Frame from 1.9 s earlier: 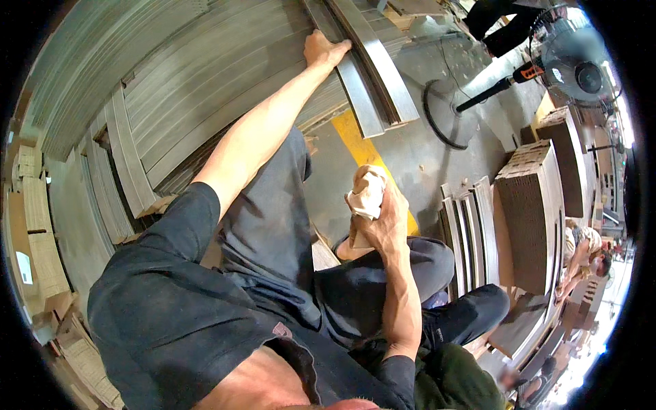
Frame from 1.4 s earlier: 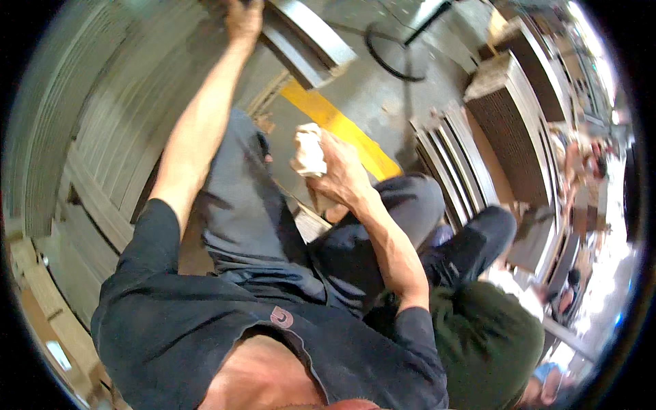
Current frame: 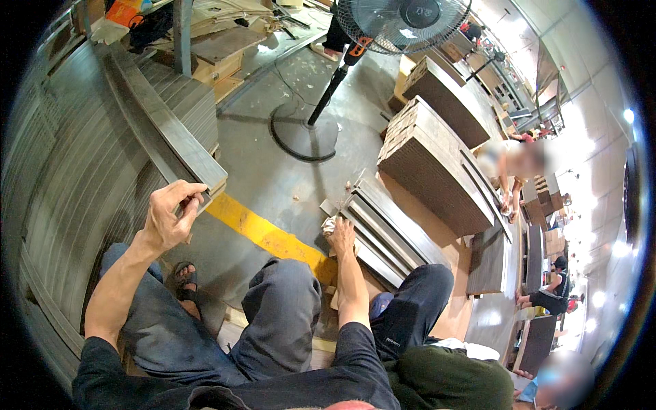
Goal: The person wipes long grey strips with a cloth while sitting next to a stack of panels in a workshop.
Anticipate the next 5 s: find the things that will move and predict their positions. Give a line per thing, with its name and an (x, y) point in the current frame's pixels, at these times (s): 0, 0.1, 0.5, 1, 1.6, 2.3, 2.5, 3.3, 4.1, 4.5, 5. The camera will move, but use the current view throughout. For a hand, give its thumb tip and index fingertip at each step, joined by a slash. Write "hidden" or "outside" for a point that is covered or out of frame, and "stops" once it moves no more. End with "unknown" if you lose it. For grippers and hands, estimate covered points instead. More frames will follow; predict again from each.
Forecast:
beige cloth: (330, 227) (326, 225) (320, 139) (345, 99) (351, 180) (284, 174) (231, 212) (270, 224) (317, 199) (412, 178) (202, 268)
long grey strip: (377, 260) (377, 260) (382, 223) (278, 163) (273, 180) (271, 185) (237, 167) (83, 257) (99, 240) (270, 231) (172, 250)
left hand: (193, 202)/(202, 189) (190, 202)/(200, 189) (214, 202)/(220, 189) (279, 248)/(260, 187) (262, 222)/(256, 225) (268, 251)/(267, 242) (239, 240)/(240, 212) unknown
right hand: (329, 232)/(337, 222) (324, 233)/(334, 221) (316, 146)/(327, 121) (358, 29)/(366, 11) (361, 165)/(363, 144) (288, 160)/(287, 146) (205, 210)/(217, 182) (269, 236)/(259, 210) (308, 186)/(312, 171) (499, 151)/(424, 71) (193, 274)/(193, 264)

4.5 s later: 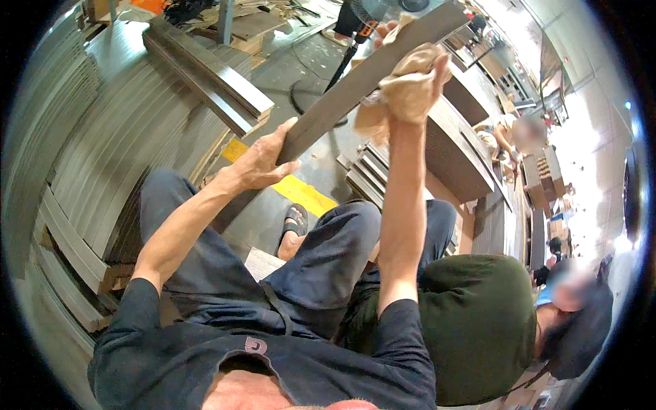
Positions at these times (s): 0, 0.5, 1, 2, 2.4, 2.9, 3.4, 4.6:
beige cloth: (405, 84) (250, 166) (262, 193) (279, 179) (274, 183) (322, 144) (343, 201) (354, 62)
long grey strip: (313, 125) (242, 129) (189, 93) (196, 86) (205, 89) (198, 76) stops
long grey strip: hidden hidden hidden hidden hidden hidden (379, 205) (304, 113)
left hand: (295, 165)/(294, 117) (249, 59)/(249, 50) (178, 46)/(168, 43) (195, 72)/(183, 69) (202, 70)/(188, 72) (186, 59)/(179, 49) (250, 102)/(257, 97) (312, 137)/(312, 102)
right hand: (452, 62)/(406, 27) (243, 168)/(240, 166) (244, 209)/(254, 194) (276, 194)/(272, 171) (271, 193)/(268, 176) (314, 159)/(319, 148) (341, 202)/(346, 199) (332, 29)/(343, 14)

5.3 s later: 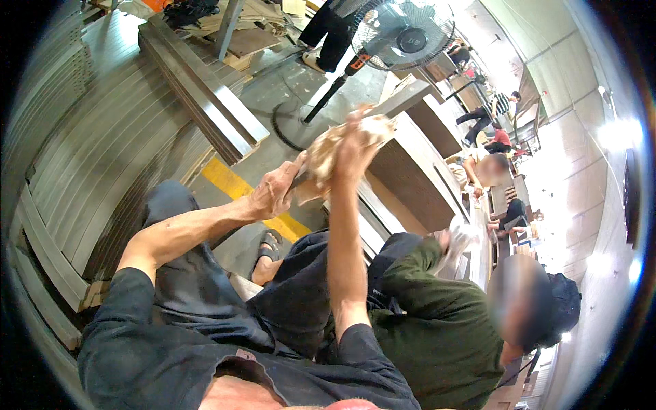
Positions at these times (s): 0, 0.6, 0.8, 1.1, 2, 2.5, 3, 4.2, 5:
beige cloth: (333, 152) (331, 158) (338, 142) (266, 203) (286, 197) (378, 109) (296, 178) (297, 215) (290, 242)
long grey strip: (301, 172) (305, 138) (278, 123) (217, 81) (256, 133) (306, 167) (299, 151) (212, 98) (203, 97)
left hand: (299, 191)/(306, 154) (291, 176)/(294, 147) (287, 146)/(287, 141) (238, 93)/(239, 70) (269, 148)/(258, 121) (277, 196)/(293, 168) (295, 182)/(295, 148) (224, 88)/(229, 76) (210, 89)/(207, 105)
right hand: (359, 114)/(361, 111) (350, 146)/(347, 139) (321, 146)/(323, 133) (248, 211)/(260, 188) (282, 206)/(293, 186) (409, 88)/(400, 82) (316, 171)/(310, 160) (287, 213)/(303, 198) (294, 215)/(291, 199)

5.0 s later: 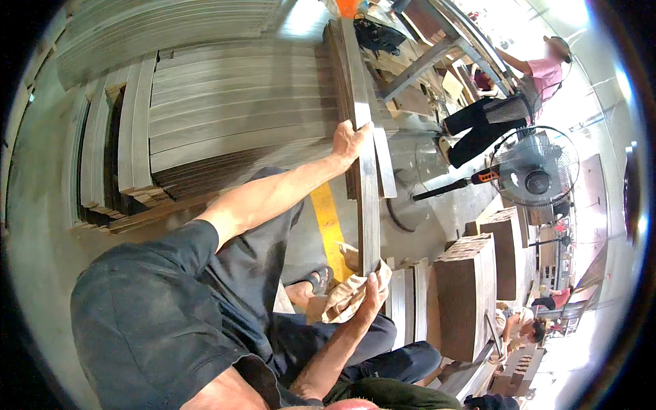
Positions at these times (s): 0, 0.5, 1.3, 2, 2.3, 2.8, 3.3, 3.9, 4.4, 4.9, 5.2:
beige cloth: (351, 292) (353, 249) (352, 219) (371, 294) (374, 288) (368, 279) (433, 226) (453, 236) (410, 240) (511, 258) (416, 266)
long grey strip: (363, 128) (365, 131) (362, 129) (357, 116) stops
long grey strip: hidden hidden hidden hidden (384, 322) (384, 322) (440, 324) (413, 268) (417, 230) (409, 256) (410, 247)
left hand: (372, 125)/(359, 136) (367, 134)/(349, 115) (361, 116)/(355, 94) (386, 193)/(398, 186) (372, 199)/(386, 199) (356, 198)/(368, 198) (371, 224)/(389, 214) (392, 245)/(405, 226) (385, 248)/(399, 236) (394, 267)/(411, 251) (382, 261)/(388, 250)
right hand: (370, 275)/(376, 260) (377, 226)/(379, 219) (374, 204)/(379, 208) (376, 291)/(375, 295) (370, 288)/(384, 285) (364, 275)/(373, 272) (418, 221)/(438, 216) (505, 213)/(526, 200) (405, 234)/(415, 228) (519, 231)/(508, 232) (423, 240)/(428, 237)

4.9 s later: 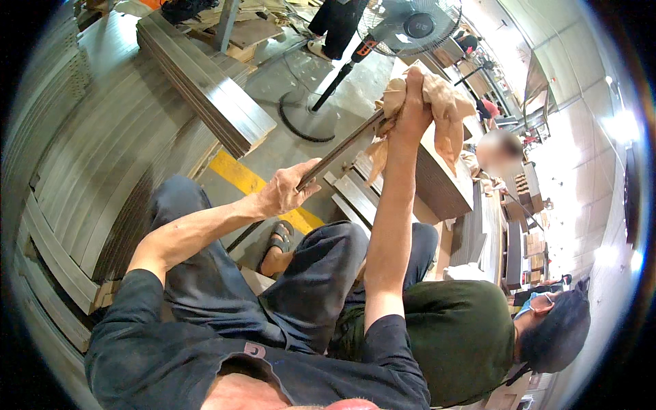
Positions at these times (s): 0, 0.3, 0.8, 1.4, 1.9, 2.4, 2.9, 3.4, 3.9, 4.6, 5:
beige cloth: (425, 105) (337, 171) (282, 196) (290, 188) (304, 180) (306, 169) (437, 100) (322, 185) (279, 230) (288, 175) (276, 177)
long grey strip: (318, 169) (314, 160) (307, 134) (164, 140) (199, 161) (333, 142) (311, 178) (280, 136) (208, 79) (176, 86) (199, 68)
left hand: (317, 186)/(322, 162) (304, 188)/(302, 175) (266, 88)/(255, 59) (192, 110)/(183, 88) (225, 134)/(218, 108) (280, 187)/(283, 151) (269, 203)/(271, 168) (280, 171)/(264, 135) (253, 111)/(210, 77) (189, 75)/(165, 78) (213, 57)/(195, 65)
right hand: (415, 74)/(405, 81) (323, 144)/(330, 138) (275, 145)/(281, 130) (285, 159)/(287, 146) (314, 180)/(317, 169) (305, 152)/(310, 132) (462, 64)/(451, 60) (333, 174)/(340, 148) (264, 235)/(264, 222) (276, 177)/(281, 161) (273, 184)/(274, 164)

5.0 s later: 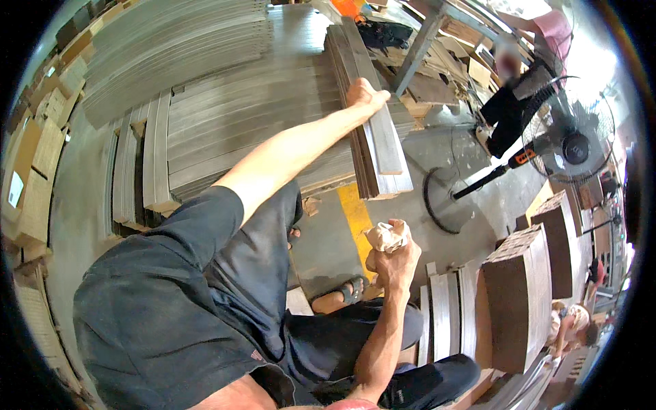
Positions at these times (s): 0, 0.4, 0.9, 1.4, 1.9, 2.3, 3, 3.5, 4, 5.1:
beige cloth: (386, 238) (392, 237) (385, 233) (380, 232) (377, 233) (384, 224) (412, 311) (408, 304) (475, 214) (409, 253)
long grey strip: (375, 100) (386, 104) (380, 112) (382, 109) (391, 110) (380, 122) stops
long grey strip: hidden hidden (436, 326) (436, 326) (436, 326) (436, 326) (436, 326) (439, 313) (491, 285) (411, 213)
left hand: (391, 97)/(373, 96) (394, 107)/(379, 99) (388, 108)/(376, 97) (387, 147)/(413, 135) (395, 164)/(416, 170) (408, 175)/(420, 170) (340, 250)/(347, 250) (331, 249)/(342, 249) (354, 246)/(375, 239) (398, 254)/(401, 233)
right hand: (380, 241)/(393, 225) (380, 233)/(395, 222) (375, 236)/(391, 222) (375, 236)/(386, 226) (373, 243)/(385, 228) (381, 240)/(393, 231) (411, 311)/(423, 312) (408, 301)/(420, 300) (465, 220)/(488, 214) (424, 241)/(436, 241)

